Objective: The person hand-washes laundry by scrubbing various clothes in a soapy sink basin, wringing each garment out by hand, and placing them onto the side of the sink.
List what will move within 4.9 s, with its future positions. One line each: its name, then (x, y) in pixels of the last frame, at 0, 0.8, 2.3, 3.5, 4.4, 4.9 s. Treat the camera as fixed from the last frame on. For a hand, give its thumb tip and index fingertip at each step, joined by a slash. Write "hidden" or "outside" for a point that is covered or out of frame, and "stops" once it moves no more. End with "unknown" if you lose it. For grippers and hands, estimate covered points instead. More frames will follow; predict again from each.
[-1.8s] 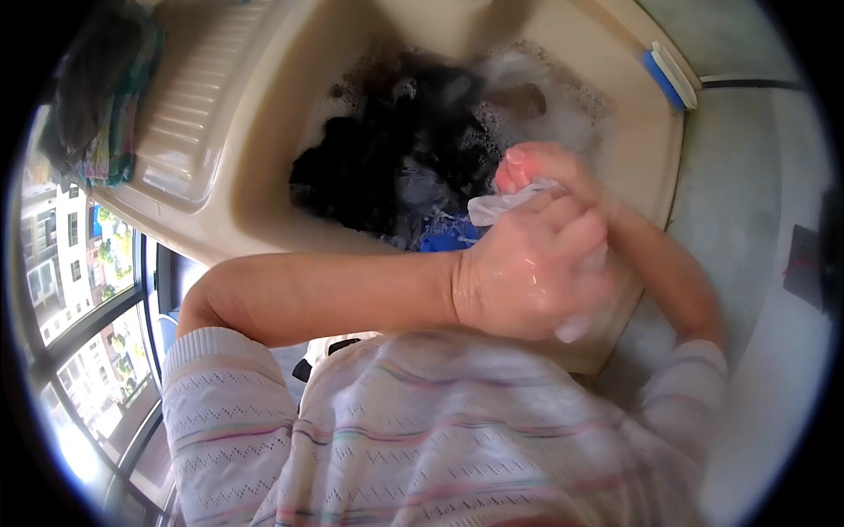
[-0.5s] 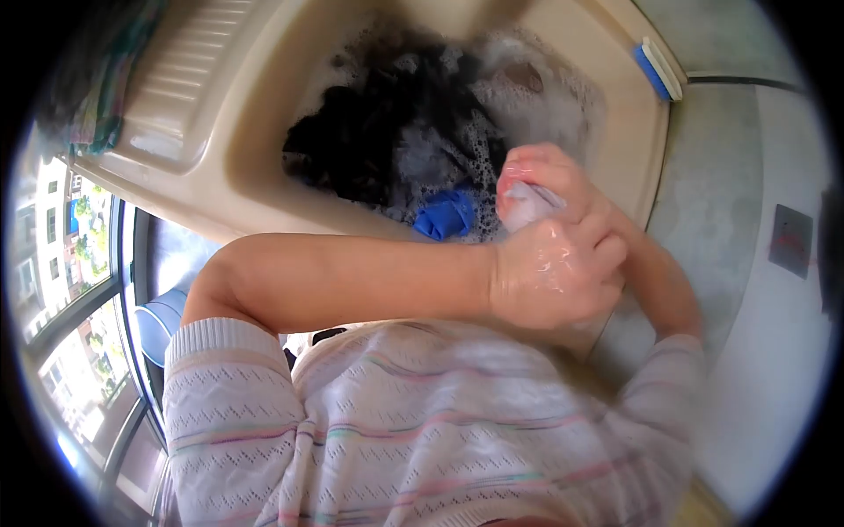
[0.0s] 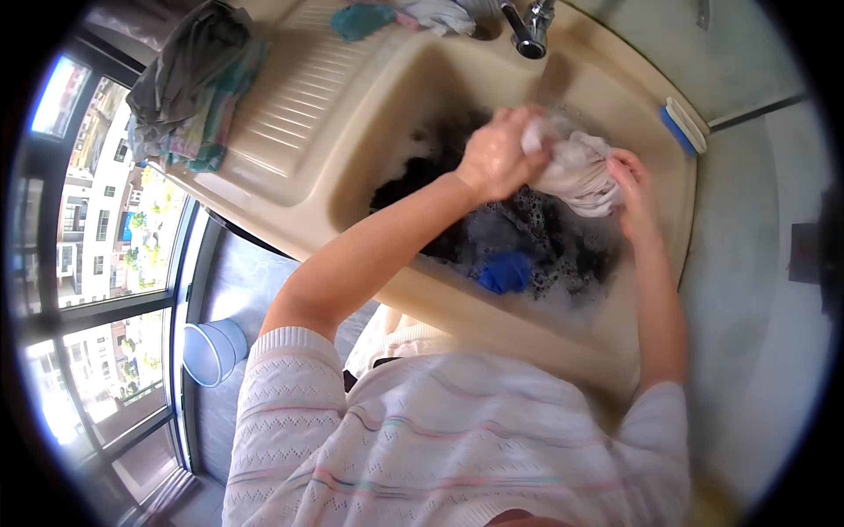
pale pink garment: (578, 171) (240, 80) (249, 95) stops
gray garment: (538, 224) (538, 224) (554, 215) hidden (575, 205) (577, 209)
left hand: (542, 145)/(537, 119) (216, 54)/(212, 23) (490, 230)/(489, 223) unknown
right hand: (610, 162)/(603, 158) (574, 202)/(569, 210) (579, 212)/(575, 206) unknown

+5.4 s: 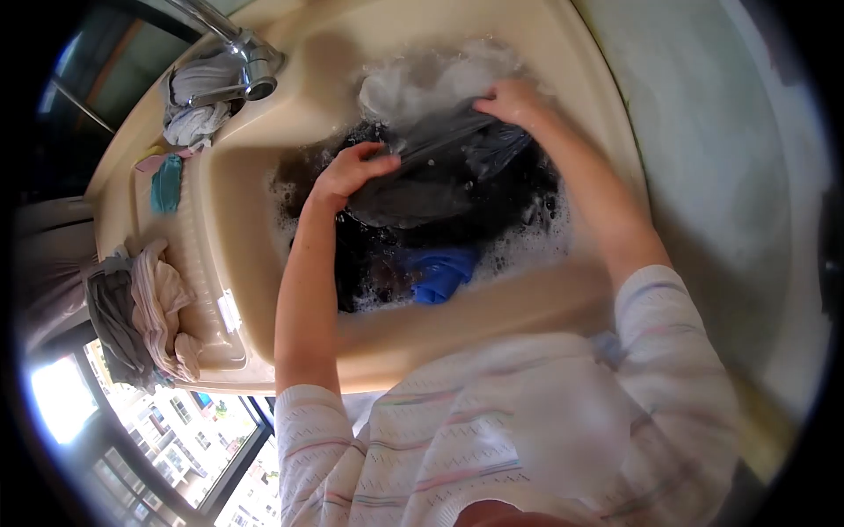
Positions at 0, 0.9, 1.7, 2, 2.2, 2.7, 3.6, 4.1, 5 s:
gray garment: (435, 165) (425, 162) (443, 118) (408, 31) (425, 90) (396, 137) (433, 118) (410, 229) (406, 128)
left hand: (391, 153)/(396, 154) (400, 144)/(406, 138) (418, 120)/(415, 89) (366, 39)/(362, 15) (410, 120)/(392, 88) (368, 124)/(390, 121) (391, 144)/(409, 144) (380, 153)/(424, 151) (362, 141)/(403, 118)
right hand: (471, 110)/(480, 96) (437, 174)/(433, 153) (457, 107)/(426, 83) (436, 33)/(410, 5) (443, 78)/(439, 57) (408, 137)/(385, 126) (462, 85)/(436, 81) (446, 330)/(432, 346) (393, 69)/(372, 67)

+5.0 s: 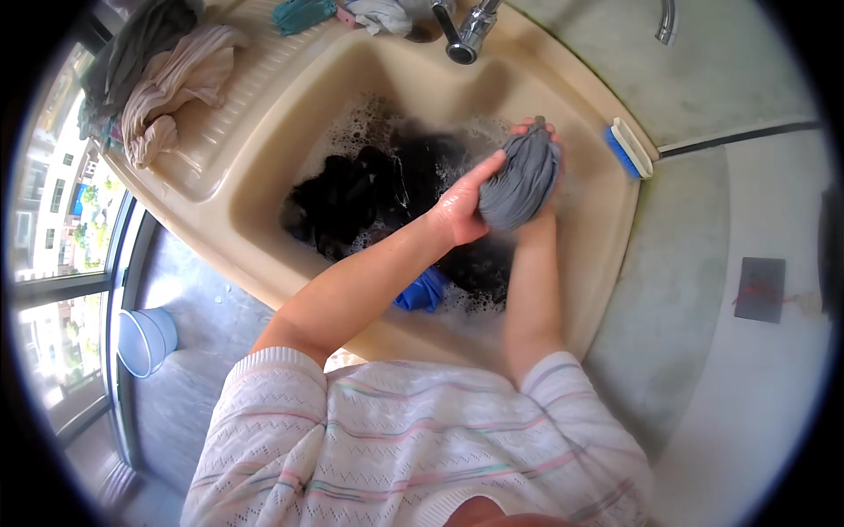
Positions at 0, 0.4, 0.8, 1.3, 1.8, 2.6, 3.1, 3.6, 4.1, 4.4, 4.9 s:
gray garment: (520, 178) (475, 190) (515, 186) (496, 181) (516, 175) (501, 223) (488, 249) (379, 133) (206, 91) (193, 94) (193, 94)
white garment: (492, 192) (492, 192) (492, 192) (492, 192) (492, 192) (492, 192) (492, 192) (492, 192) (492, 192) (492, 192) (505, 210)
left hand: (500, 158)/(523, 171) (493, 206)/(464, 198) (506, 161)/(528, 179) (501, 205)/(472, 189) (490, 155)/(497, 180) (538, 282)/(540, 276) (513, 294)/(513, 288) (365, 52)/(367, 33) (178, 121)/(173, 98) (298, 108)/(308, 85) (487, 193)/(488, 178)
right hand: (546, 143)/(537, 129) (457, 156)/(475, 139) (571, 143)/(532, 112) (484, 161)/(486, 153) (526, 165)/(536, 160) (472, 206)/(483, 211) (455, 241)/(465, 241) (456, 202)/(447, 197) (392, 232)/(396, 230) (423, 213)/(426, 198) (507, 213)/(507, 210)

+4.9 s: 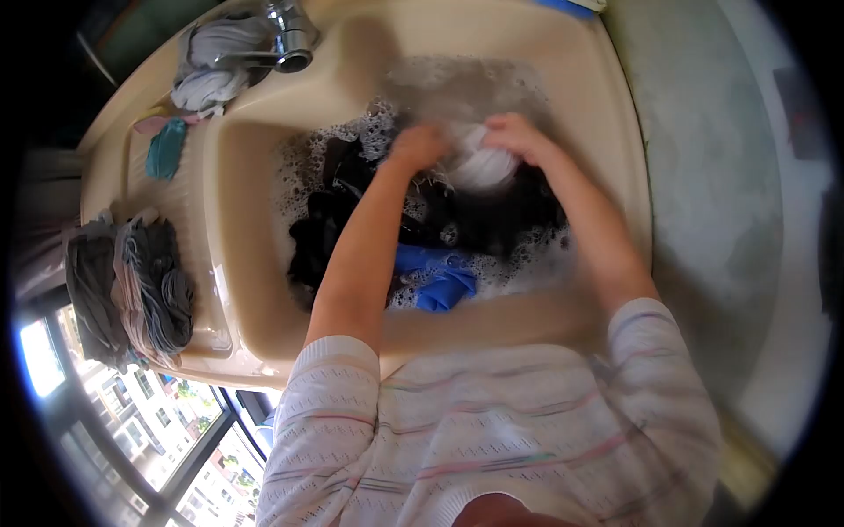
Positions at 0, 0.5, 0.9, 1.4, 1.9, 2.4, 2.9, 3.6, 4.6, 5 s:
white garment: (475, 155) (447, 153) (445, 145) (424, 153) (434, 91) (430, 179) (408, 131) (411, 127) (354, 201) (409, 209)
left hand: (451, 142)/(442, 124) (394, 129)/(409, 127) (339, 108)/(349, 113) (352, 108)/(353, 106) (184, 149)/(194, 137) (326, 244)/(324, 232) (273, 196)/(272, 179) (313, 154)/(311, 155) (165, 236)/(166, 220) (309, 295)/(304, 283)
right hand: (486, 144)/(485, 138) (366, 205)/(368, 190) (500, 87)/(506, 85) (462, 102)/(462, 108) outside (530, 106)/(527, 110) (537, 70)/(538, 73) (507, 101)/(511, 89) (588, 67)/(584, 61) (604, 59)/(599, 48)

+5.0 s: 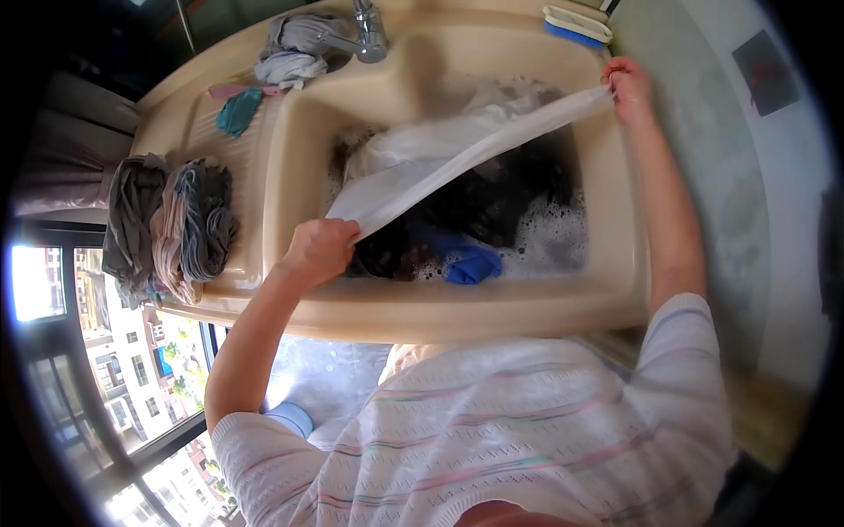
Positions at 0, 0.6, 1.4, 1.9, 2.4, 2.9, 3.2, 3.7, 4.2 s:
white garment: (455, 148) (463, 130) (433, 35) (450, 47) (483, 156) (503, 19) (467, 99) (455, 95) (455, 119)
left hand: (351, 240)/(348, 231) (370, 184)/(363, 161) unknown
right hand: (605, 77)/(601, 67) (531, 91)/(522, 83) (466, 77)/(451, 13) (490, 90)/(486, 83) (509, 150)/(506, 135) outside (487, 90)/(482, 75) (470, 121)/(454, 114) (516, 125)/(518, 111)

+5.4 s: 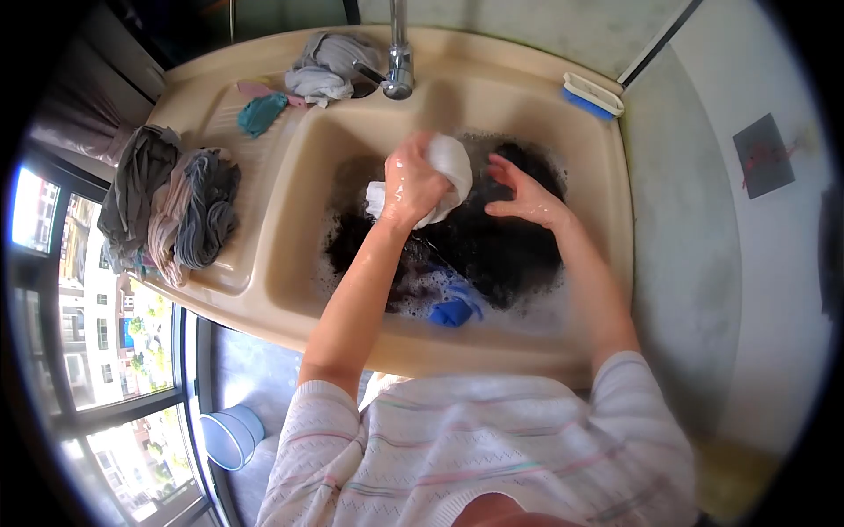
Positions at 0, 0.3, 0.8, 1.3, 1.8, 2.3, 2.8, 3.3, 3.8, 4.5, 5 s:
white garment: (435, 178) (451, 185) (461, 172) (499, 186) (463, 180) (443, 166) (469, 207) (460, 237) (469, 249) (243, 157) (174, 189)
left hand: (446, 176)/(437, 141) (465, 186)/(448, 137) (468, 176)/(480, 185) (496, 214)/(531, 215) (451, 221)/(440, 206) (412, 165)/(442, 161) (463, 186)/(460, 178) (526, 257)/(521, 252) (527, 272)/(527, 266) (206, 123)/(214, 122) (155, 198)/(143, 189)
right hand: (490, 210)/(494, 156) (438, 209)/(438, 156) (455, 132)/(453, 135) (543, 127)/(486, 100) (460, 159)/(464, 145) (440, 183)/(446, 150) (466, 183)/(453, 185) (438, 238)/(442, 230) (450, 259)/(444, 254) (414, 194)/(405, 184) (413, 274)/(417, 268)

